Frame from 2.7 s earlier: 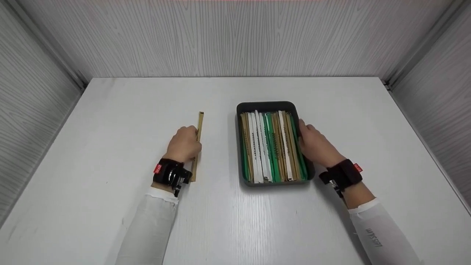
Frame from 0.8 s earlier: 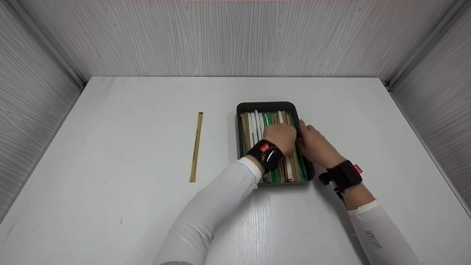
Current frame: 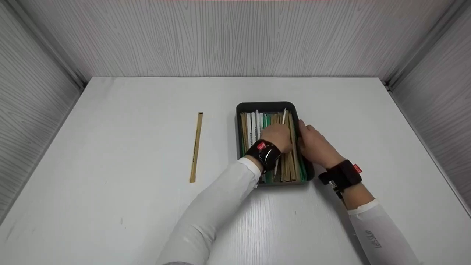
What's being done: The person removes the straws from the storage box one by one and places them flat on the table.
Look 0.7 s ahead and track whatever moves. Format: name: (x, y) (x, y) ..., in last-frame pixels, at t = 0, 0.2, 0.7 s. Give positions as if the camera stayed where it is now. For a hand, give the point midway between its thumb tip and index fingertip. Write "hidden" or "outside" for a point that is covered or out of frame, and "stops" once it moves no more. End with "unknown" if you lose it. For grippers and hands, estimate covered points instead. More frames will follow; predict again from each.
white paper-wrapped straw: (280, 142) (278, 140) (282, 126)
left hand: (282, 142) (280, 139) (280, 122)

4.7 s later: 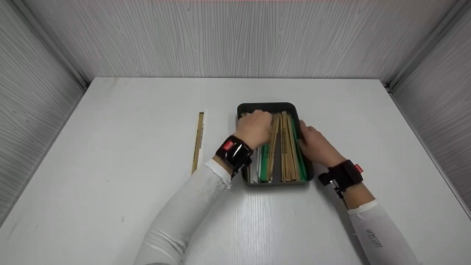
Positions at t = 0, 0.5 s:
left hand: (260, 129) (267, 137)

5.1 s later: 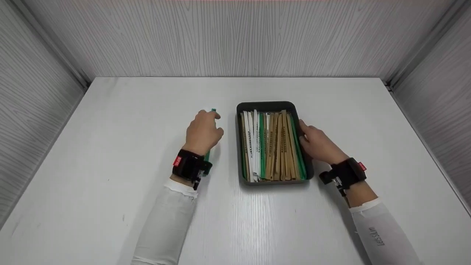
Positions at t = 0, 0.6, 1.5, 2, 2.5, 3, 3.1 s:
brown paper-wrapped straw: hidden hidden hidden hidden (277, 135) (281, 119) (280, 116)
left hand: (217, 120) (274, 125) (276, 142) (277, 141) (277, 134) (276, 118) (276, 115)

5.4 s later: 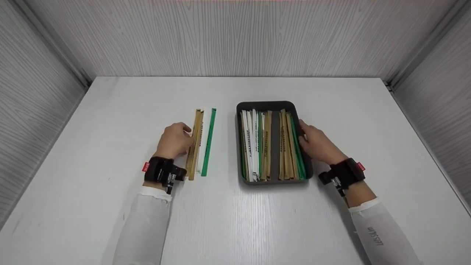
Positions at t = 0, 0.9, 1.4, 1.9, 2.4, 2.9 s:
brown paper-wrapped straw: (269, 146) (269, 146) (269, 146) (271, 146) (270, 137) (269, 128)
left hand: (189, 131) (255, 125) (269, 131) (271, 133) (271, 132) (269, 120)

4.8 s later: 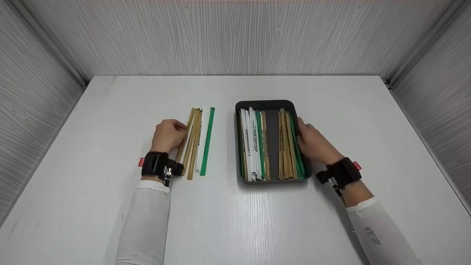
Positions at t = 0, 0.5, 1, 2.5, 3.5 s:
brown paper-wrapped straw: hidden hidden hidden (278, 145) (267, 124)
left hand: (183, 127) (184, 127) (218, 106) (279, 131) (266, 117)

